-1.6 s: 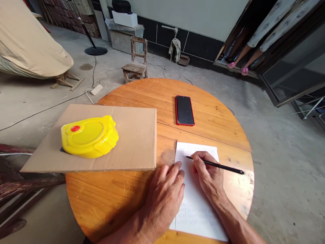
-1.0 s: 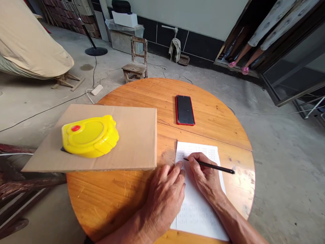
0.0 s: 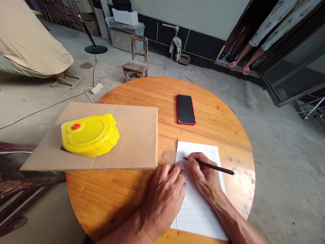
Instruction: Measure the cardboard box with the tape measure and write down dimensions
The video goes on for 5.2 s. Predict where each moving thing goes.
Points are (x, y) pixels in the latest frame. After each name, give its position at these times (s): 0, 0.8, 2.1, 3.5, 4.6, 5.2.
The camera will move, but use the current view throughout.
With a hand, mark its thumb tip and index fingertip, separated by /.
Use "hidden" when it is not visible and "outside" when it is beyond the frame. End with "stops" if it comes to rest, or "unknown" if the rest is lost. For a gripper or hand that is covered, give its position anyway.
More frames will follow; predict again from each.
black pen: (209, 165) (209, 166) (261, 165) (256, 230) (259, 194) (264, 196)
left hand: (180, 181)/(184, 181) (180, 182)/(184, 182) (181, 182)/(185, 176) (172, 226)/(183, 214) (191, 207)/(198, 196) (192, 195)/(195, 192)
right hand: (190, 158)/(187, 161) (190, 158)/(188, 162) (238, 147)/(228, 144) (240, 207)/(231, 194) (238, 173)/(230, 166) (233, 170)/(222, 169)

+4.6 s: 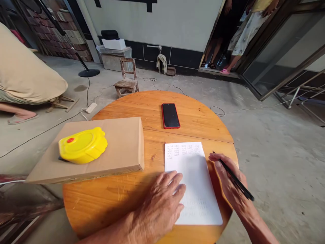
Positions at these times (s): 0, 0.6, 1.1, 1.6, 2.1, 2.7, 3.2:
black pen: (233, 177) (232, 176) (199, 163) (199, 160) (195, 164) stops
left hand: (180, 202)/(185, 190) (179, 191)/(183, 187) (176, 184)/(179, 179) (173, 179)/(176, 175) (174, 179)/(177, 174) (175, 178)/(176, 175) (174, 178)/(176, 177)
right hand: (215, 162)/(210, 158) (207, 159)/(201, 161) (181, 155)/(180, 159) (180, 154)/(180, 159) (179, 156)/(178, 161) stops

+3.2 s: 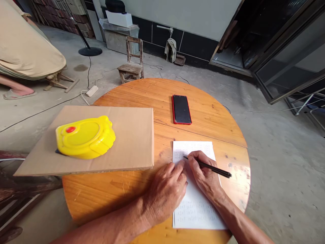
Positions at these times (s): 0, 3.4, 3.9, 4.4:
black pen: (207, 166) (200, 156) stops
yellow tape measure: (85, 138) hidden hidden (254, 234)
brown cardboard box: (96, 140) (96, 140) (96, 140) (137, 175)

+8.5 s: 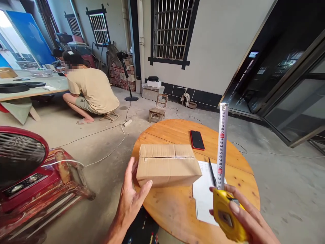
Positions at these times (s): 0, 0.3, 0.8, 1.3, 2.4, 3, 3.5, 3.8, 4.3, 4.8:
black pen: (212, 172) (212, 172) (212, 172) (212, 172) (212, 172) (212, 172) (212, 172) (231, 179) (250, 207) (276, 193)
yellow tape measure: hidden (211, 197) (201, 154) (182, 191) (204, 220) (159, 143) (160, 140) stops
brown cardboard box: (168, 165) (168, 165) (164, 155) (162, 146) stops
left hand: (148, 179)/(132, 159) (147, 181)/(140, 167) (141, 160)/(132, 148) (144, 158)/(141, 147) (138, 172)/(139, 168) (148, 160)/(146, 148) (152, 158)/(148, 145) (196, 211)/(203, 197) (200, 221)/(209, 213) (198, 204)/(205, 198)

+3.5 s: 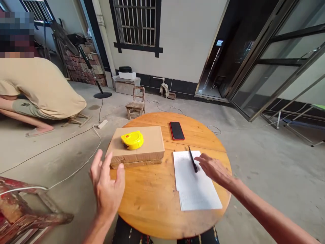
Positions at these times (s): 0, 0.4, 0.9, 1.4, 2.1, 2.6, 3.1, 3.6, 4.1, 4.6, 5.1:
black pen: (192, 159) (208, 164) (225, 186) (244, 170) (198, 156) (192, 156) stops
left hand: (124, 165)/(115, 151) (180, 203)/(185, 188) (186, 211)/(193, 200) (182, 195)/(188, 187) (182, 179)/(186, 171) (183, 180)/(185, 175) (182, 181)/(185, 175) (181, 180)/(185, 171) (182, 181)/(185, 173) stops
right hand: (203, 162)/(196, 162) (206, 165)/(202, 167) (216, 185)/(213, 186) (239, 163)/(226, 169) (188, 158)/(186, 161) (185, 160)/(184, 163) stops

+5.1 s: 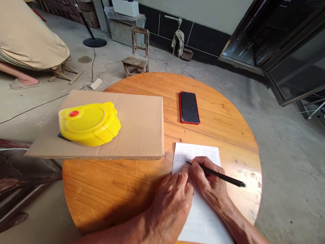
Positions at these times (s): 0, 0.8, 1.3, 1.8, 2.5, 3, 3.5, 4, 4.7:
black pen: (216, 174) (223, 172) (219, 171) (219, 172) (217, 172) (218, 172) (222, 173) (220, 173) (225, 172)
right hand: (194, 162)/(192, 167) (199, 160)/(196, 165) (198, 161)/(195, 166) (198, 162)/(195, 165) (196, 162)/(194, 166) (196, 162)/(194, 167) (199, 162)/(196, 166) (198, 162)/(195, 166) (202, 161)/(199, 166)

